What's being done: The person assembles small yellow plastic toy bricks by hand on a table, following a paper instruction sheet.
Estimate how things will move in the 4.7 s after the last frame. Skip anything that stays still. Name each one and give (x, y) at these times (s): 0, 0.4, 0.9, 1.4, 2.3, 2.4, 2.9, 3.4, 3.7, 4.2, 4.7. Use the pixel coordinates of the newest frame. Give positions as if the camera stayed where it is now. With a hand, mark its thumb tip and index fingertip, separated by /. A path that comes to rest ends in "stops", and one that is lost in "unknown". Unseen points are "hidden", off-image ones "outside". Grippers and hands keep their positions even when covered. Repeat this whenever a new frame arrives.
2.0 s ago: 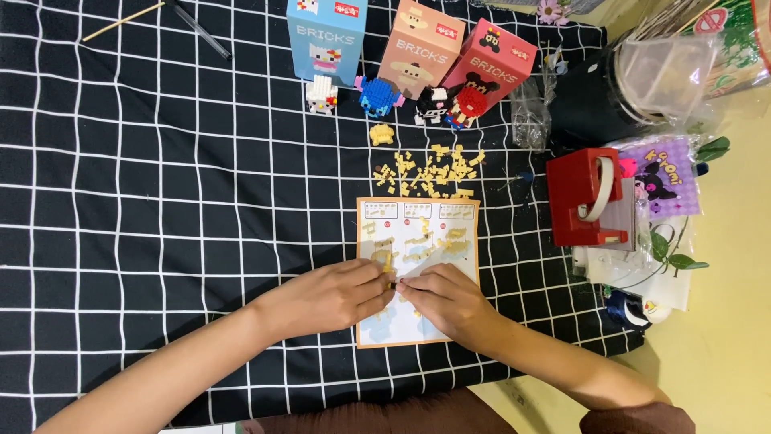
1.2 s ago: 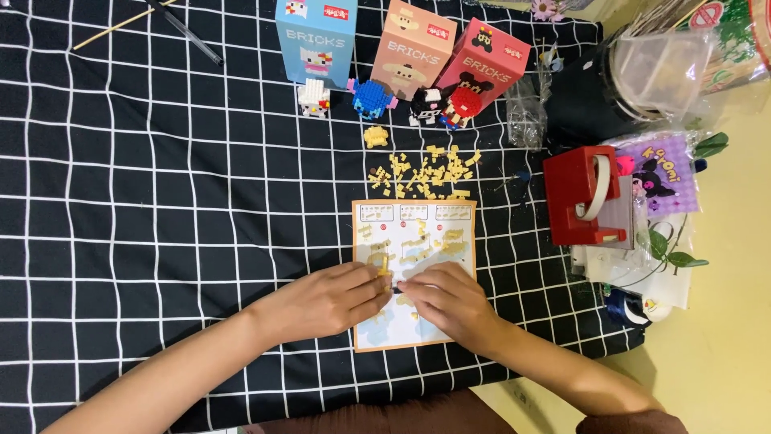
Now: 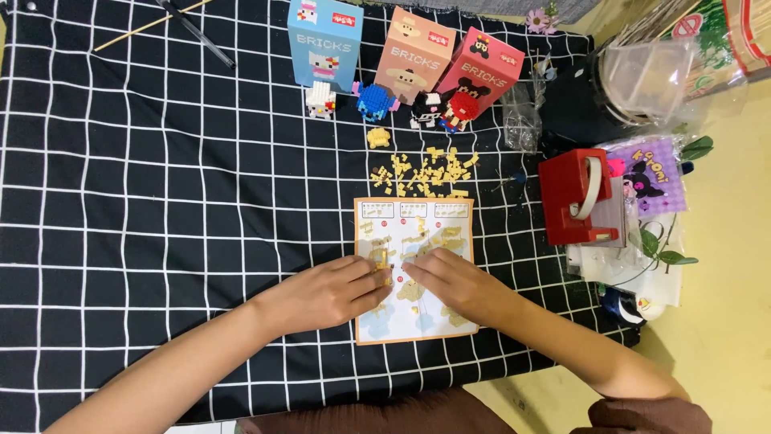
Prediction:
small black brick separator tool: hidden hidden (395, 283) (392, 281) (389, 282) (389, 282) (392, 281) (413, 265) (416, 275) (421, 290) (423, 288)
left hand: (373, 294)/(379, 293) (374, 295)/(378, 294) (376, 292)/(374, 294) (376, 293)/(377, 287) (375, 296)/(372, 293) (377, 295)/(369, 295) (376, 293)/(372, 296) (374, 292)/(380, 287) (378, 292)/(380, 289) (387, 294)/(381, 284) (394, 300)/(389, 274)
right hand: (424, 276)/(402, 268) (418, 280)/(405, 275) (411, 292)/(400, 289) (408, 296)/(394, 289) (406, 297)/(392, 289) (407, 294)/(392, 287) (407, 282)/(395, 282) (416, 282)/(410, 278) (400, 284)/(401, 284) (405, 286)/(400, 293) (398, 279)/(390, 283)

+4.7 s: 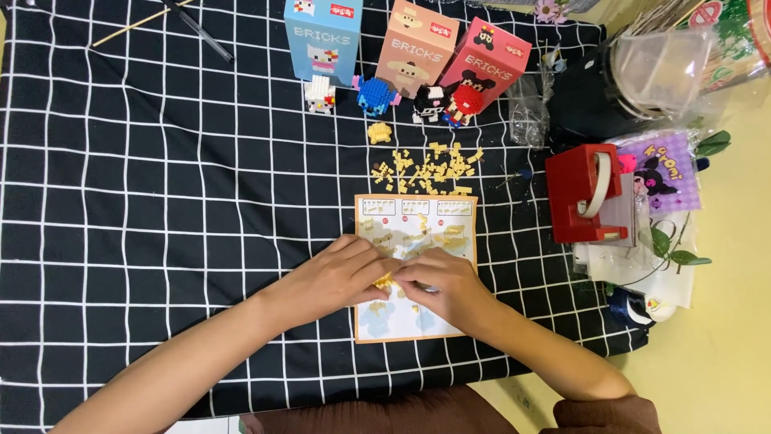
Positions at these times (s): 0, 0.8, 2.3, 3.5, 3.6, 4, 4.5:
small black brick separator tool: (424, 287) hidden hidden hidden hidden hidden (413, 263)
left hand: (393, 299)/(389, 272) (391, 297)/(384, 273) (386, 297)/(395, 259) (382, 295)/(394, 248) (382, 295)/(394, 248) (381, 295)/(395, 248) (386, 296)/(401, 260)
right hand: (398, 277)/(390, 281) (396, 280)/(384, 276) (397, 277)/(389, 276) (395, 280)/(387, 280) (395, 281)/(387, 281) (392, 281)/(391, 285) (406, 275)/(392, 259)

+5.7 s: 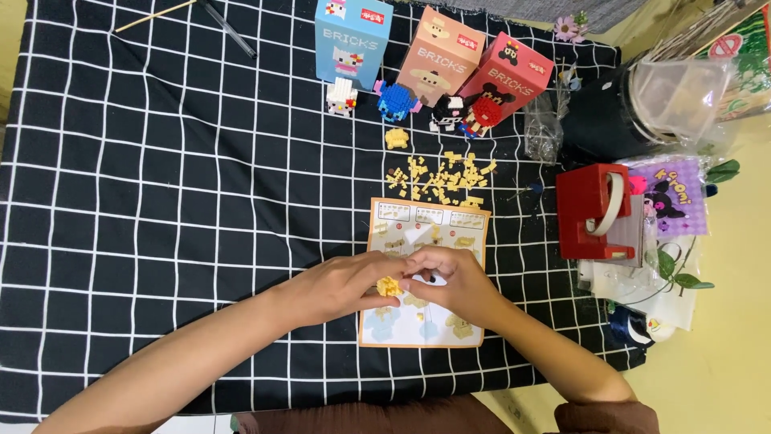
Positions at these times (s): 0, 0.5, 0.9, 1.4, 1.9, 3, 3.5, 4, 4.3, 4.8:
partly built yellow brick model: (388, 286) (390, 287) (389, 278) (389, 282) (387, 263) (410, 286) (408, 284) (406, 284) (403, 284) (406, 289)
small black brick separator tool: (430, 278) hidden hidden hidden hidden hidden hidden hidden (418, 268) (421, 269)
left hand: (397, 304)/(414, 267) (398, 303)/(410, 281) (400, 297)/(411, 268) (400, 300)/(410, 274) (397, 285)/(394, 266) (405, 301)/(412, 269) (404, 299)/(409, 274) (403, 300)/(406, 275) (402, 300)/(405, 275) (400, 305)/(408, 276)
right hand: (402, 288)/(395, 275) (405, 283)/(399, 262) (405, 280)/(397, 251) (404, 280)/(398, 257) (405, 272)/(396, 247) (413, 297)/(414, 282) (410, 294)/(413, 280) (411, 294)/(410, 280) (410, 298)/(411, 287) (418, 296)/(418, 290)

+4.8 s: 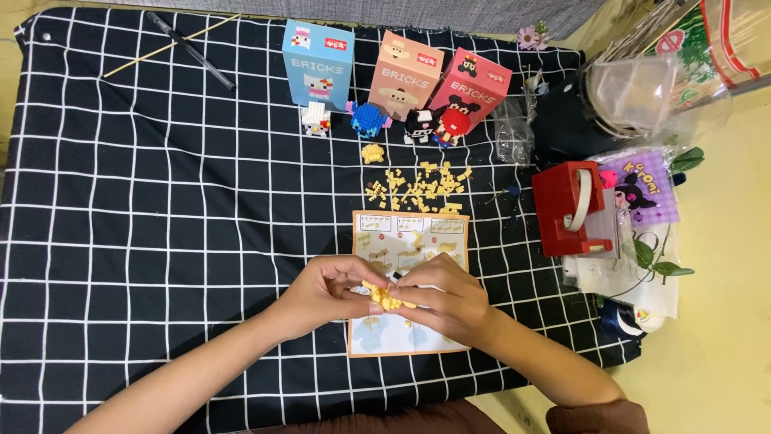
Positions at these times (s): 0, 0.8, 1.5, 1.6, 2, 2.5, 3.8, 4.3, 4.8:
partly built yellow brick model: (384, 297) (380, 301) (381, 295) (381, 295) (383, 292) (379, 291) (370, 288) stops
small black brick separator tool: (395, 276) (401, 278) (406, 279) (405, 278) (413, 275) hidden (423, 260) stops
left hand: (380, 313)/(387, 284) (383, 320)/(393, 288) (380, 334)/(386, 273) (384, 320)/(385, 276) (379, 305)/(394, 279) (370, 303)/(391, 281) (365, 301)/(377, 279) stops
right hand: (395, 302)/(393, 295) (393, 307)/(383, 304) (411, 291)/(411, 281) (409, 291)/(410, 282) (414, 280)/(411, 278) (403, 279)/(398, 279) (393, 307)/(388, 307) (380, 298)/(375, 303) (381, 300)/(374, 302)

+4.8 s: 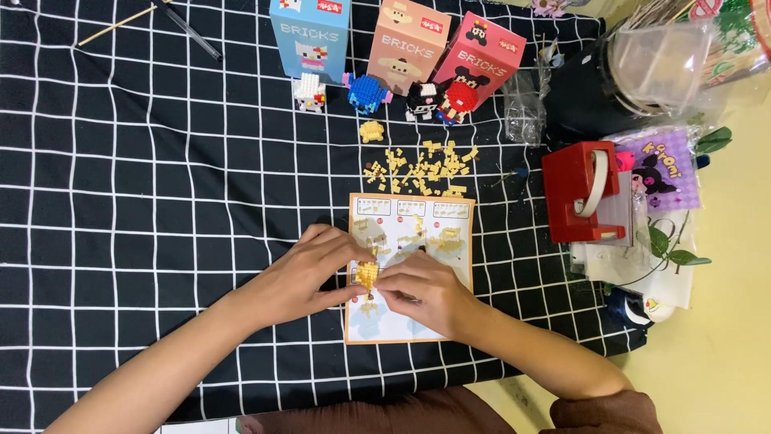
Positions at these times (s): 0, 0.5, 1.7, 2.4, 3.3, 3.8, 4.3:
left hand: (365, 293)/(370, 265) (365, 293)/(370, 265) (365, 291)/(370, 263) (367, 292)/(363, 279) (361, 288)/(352, 281) (366, 292)/(364, 282) (373, 302)/(373, 293)
right hand: (379, 288)/(371, 291) (379, 290)/(372, 294) (383, 285)/(378, 288) (381, 283)/(376, 282) (388, 277)/(381, 270) (383, 293)/(377, 291) (389, 305)/(382, 302)

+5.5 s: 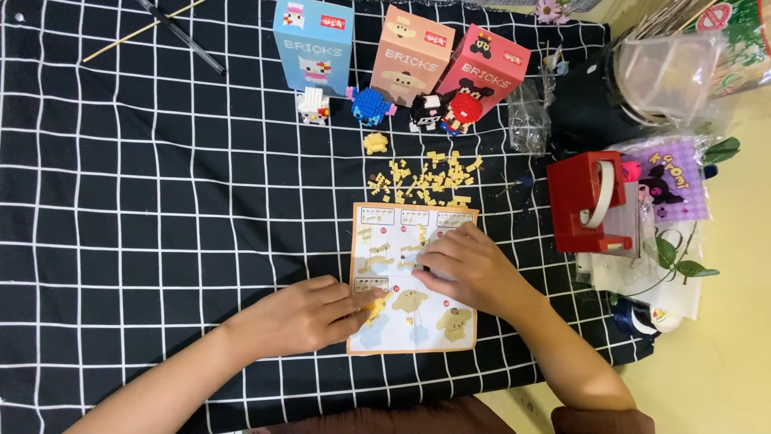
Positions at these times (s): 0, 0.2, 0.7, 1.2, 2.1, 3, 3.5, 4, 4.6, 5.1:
partly built yellow brick model: (375, 306) (375, 306) (373, 305) (373, 305) (374, 306) (374, 303) (377, 290) stops
left hand: (353, 315)/(362, 314) (361, 335)/(360, 317) (360, 334)/(370, 312) (358, 335)/(365, 314) (363, 332)/(350, 314) (371, 319)/(361, 294) (370, 305)/(361, 284) stops
right hand: (414, 274)/(419, 264) (422, 273)/(417, 265) (428, 266)/(424, 255) (431, 256)/(425, 242) (426, 258)/(418, 253) (430, 257)/(424, 252) (415, 295)/(413, 292) (386, 304)/(388, 309) (393, 307)/(396, 310) (390, 311)/(391, 312)

